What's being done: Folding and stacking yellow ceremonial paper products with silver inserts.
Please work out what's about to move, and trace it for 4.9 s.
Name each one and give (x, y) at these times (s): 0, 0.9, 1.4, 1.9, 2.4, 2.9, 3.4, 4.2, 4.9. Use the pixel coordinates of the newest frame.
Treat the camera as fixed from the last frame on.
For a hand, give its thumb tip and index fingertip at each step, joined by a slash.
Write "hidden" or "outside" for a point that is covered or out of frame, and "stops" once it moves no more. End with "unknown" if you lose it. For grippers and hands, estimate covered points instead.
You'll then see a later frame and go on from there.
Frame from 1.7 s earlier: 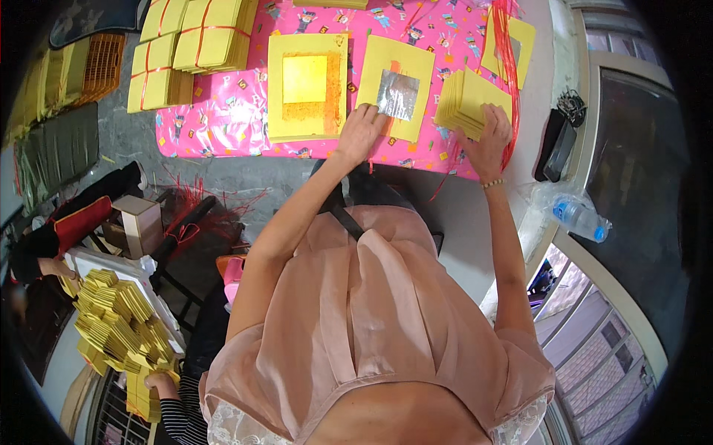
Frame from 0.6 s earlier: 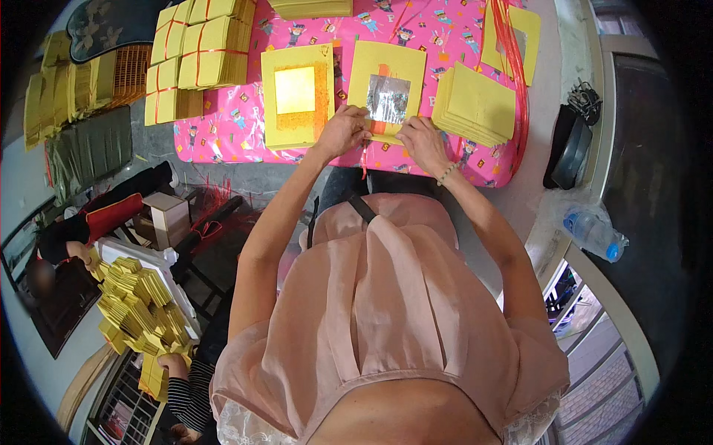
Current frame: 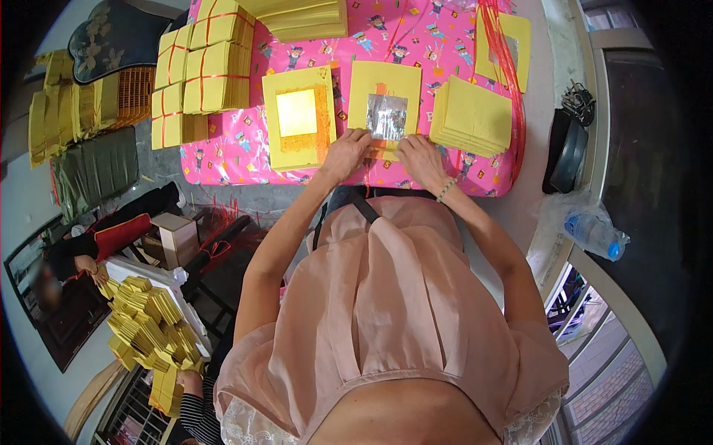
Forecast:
yellow paper with silver foil: (384, 108) (385, 97) (383, 98) (380, 87) stops
left hand: (368, 150)/(367, 143) (374, 131)/(369, 107) (385, 135)/(391, 104) (391, 132)/(396, 95) (396, 132)/(397, 90) (393, 138)/(395, 98) (396, 143)/(392, 102) (401, 143)/(396, 100) unknown
right hand: (397, 156)/(402, 147) (396, 123)/(394, 116) (398, 101)/(401, 98) (396, 77)/(402, 63) (384, 78)/(385, 64) (383, 82)/(384, 66) (387, 97)/(392, 84) (398, 112)/(401, 103) (388, 112)/(395, 107)

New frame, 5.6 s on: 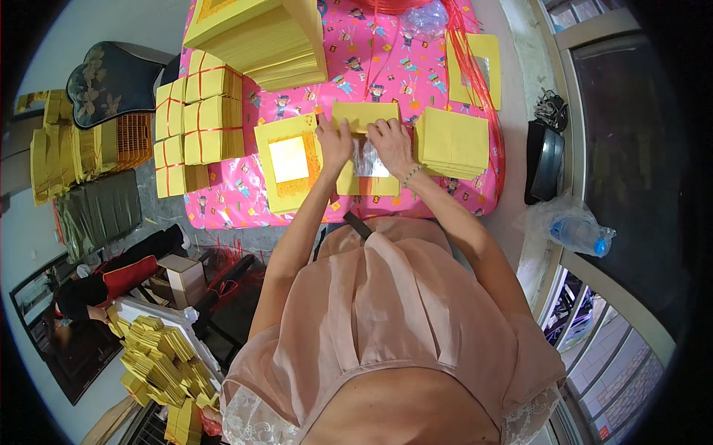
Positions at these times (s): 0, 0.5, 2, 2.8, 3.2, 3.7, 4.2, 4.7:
yellow paper with silver foil: (365, 118) (410, 98) (450, 140) (455, 138) stops
left hand: (343, 122)/(321, 111) (379, 110)/(368, 90) (433, 148)/(415, 129) (329, 205)/(325, 196) (299, 212)/(291, 200) (304, 209)/(301, 193) (305, 207)/(302, 192) (305, 199)/(299, 192)
right hand: (372, 138)/(372, 130) (439, 122)/(455, 106) (475, 154)/(481, 148) (379, 178)/(378, 167) (332, 202)/(324, 189) (331, 197)/(334, 191) (328, 191)/(335, 186) (327, 190)/(333, 183)

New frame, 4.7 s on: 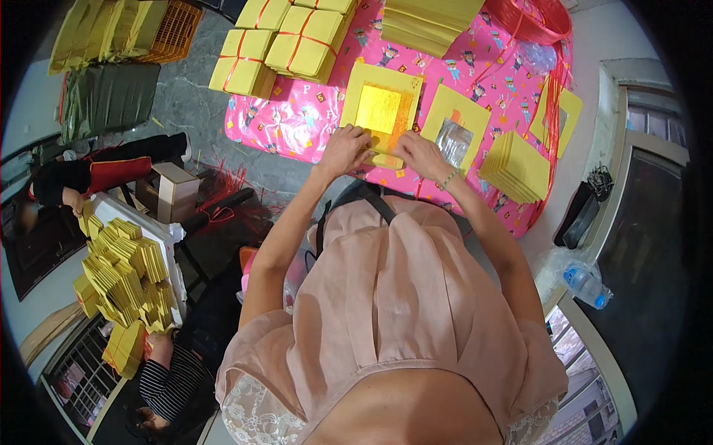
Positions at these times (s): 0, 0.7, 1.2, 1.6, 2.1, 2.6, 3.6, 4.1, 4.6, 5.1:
yellow paper with gold foil: (380, 111) (380, 93) stops
left hand: (369, 154)/(367, 145) (389, 146)/(393, 114) (394, 139)/(396, 99) (394, 137)/(393, 101) (394, 137)/(394, 102) (393, 140)/(392, 104) (394, 142)/(391, 105) (382, 142)/(373, 105) (378, 130)/(371, 101) (381, 103)/(375, 104)
right hand: (395, 155)/(403, 151) (400, 106)/(407, 101) (395, 82)/(403, 67) (385, 85)/(387, 71) (386, 85)/(387, 72) (386, 87)/(387, 74) (392, 118)/(397, 117) (388, 119)/(397, 115) (389, 121)/(395, 107) (390, 118)/(389, 108)

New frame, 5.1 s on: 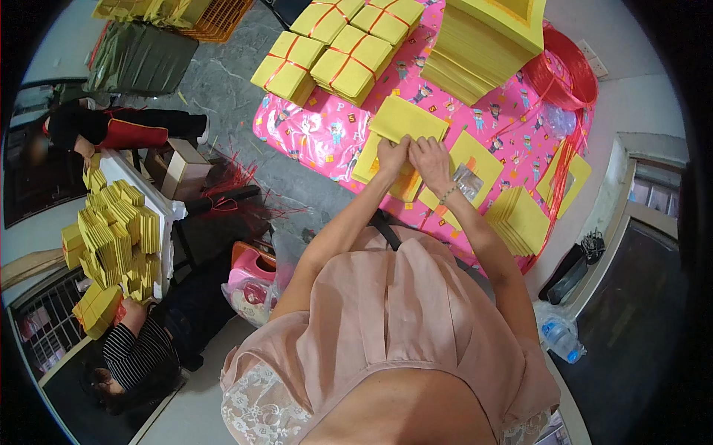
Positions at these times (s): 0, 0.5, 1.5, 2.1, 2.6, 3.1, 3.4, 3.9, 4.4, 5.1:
yellow paper with gold foil: (409, 123) (337, 146) (326, 139) stops
yellow paper with gold foil: hidden (401, 147) (401, 147) (400, 148) (402, 146) (407, 137) (408, 128) stops
left hand: (405, 135)/(399, 135) (330, 155)/(329, 149) (319, 149)/(311, 152) (382, 191)/(386, 175) (384, 185)/(385, 175) (393, 170)/(396, 149) (397, 173)/(407, 147) (404, 166)/(416, 137) (404, 165)/(415, 137) (406, 171)/(411, 138)
right hand: (411, 151)/(412, 142) (404, 198)/(407, 181) (406, 190)/(410, 190) (406, 189)/(411, 189) (406, 188)/(411, 187) (413, 172)/(418, 169) (427, 137)/(433, 136) (422, 120)/(429, 111) (415, 122)/(419, 110) (416, 121)/(421, 109)

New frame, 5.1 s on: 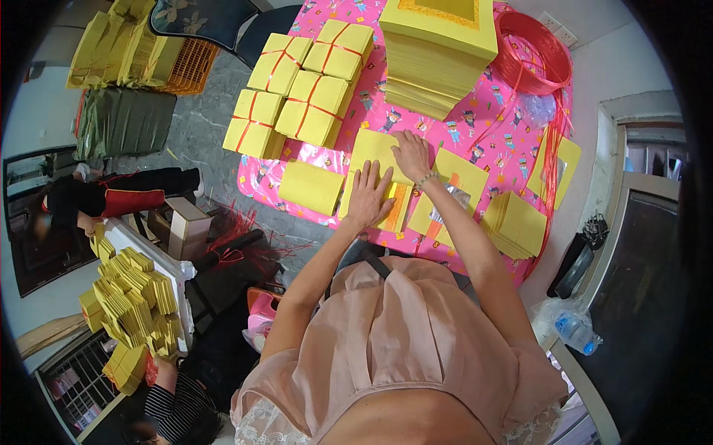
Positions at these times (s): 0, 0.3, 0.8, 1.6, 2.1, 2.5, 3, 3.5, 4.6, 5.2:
yellow paper with gold foil: (383, 154) (386, 153) (387, 154) (387, 153) (387, 150) (380, 160) (312, 185) (312, 182) (313, 182) (308, 186)
left hand: (392, 200)/(390, 167) (393, 201)/(390, 168) (397, 205)/(390, 168) (386, 205)/(375, 168) (387, 177)/(374, 172) (370, 179)/(363, 176) (307, 201)/(305, 196) (307, 196)/(307, 195) (307, 195)/(287, 195) (370, 224)/(370, 209)
right hand: (393, 148)/(395, 134) (394, 174)/(397, 167) (392, 182)/(394, 178) (389, 180)/(396, 173) (399, 183)/(398, 171) (401, 196)/(400, 183) (407, 222)/(404, 212) (406, 224)/(404, 214) (394, 228)/(397, 221) (397, 220)/(399, 219)

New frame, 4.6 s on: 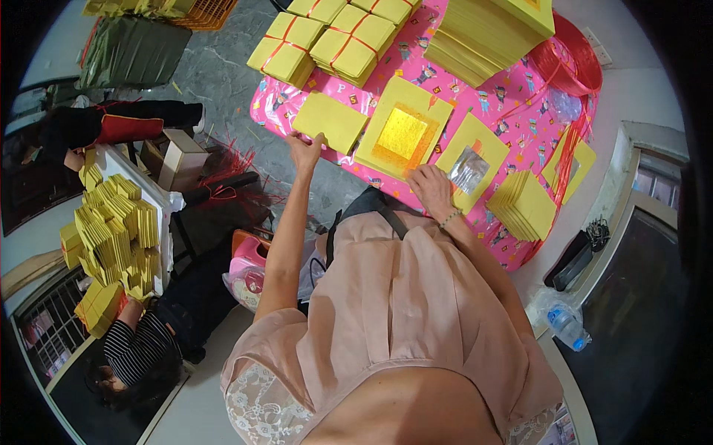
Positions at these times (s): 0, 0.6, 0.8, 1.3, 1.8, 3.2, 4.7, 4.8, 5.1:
left hand: (321, 134)/(298, 131) (384, 173)/(388, 157) (383, 173)/(388, 158) (383, 172)/(388, 157) (382, 172)/(387, 157) (386, 170)/(385, 155) (387, 174)/(388, 155) (387, 174)/(388, 155) (383, 169)/(387, 153)
right hand: (408, 182)/(413, 176) (413, 174)/(415, 174) (412, 173)/(415, 174) (412, 172)/(416, 172) (410, 188)/(414, 172) (417, 171)/(410, 171) (417, 179)/(420, 176) (417, 178)/(420, 175) (406, 179)/(414, 161)

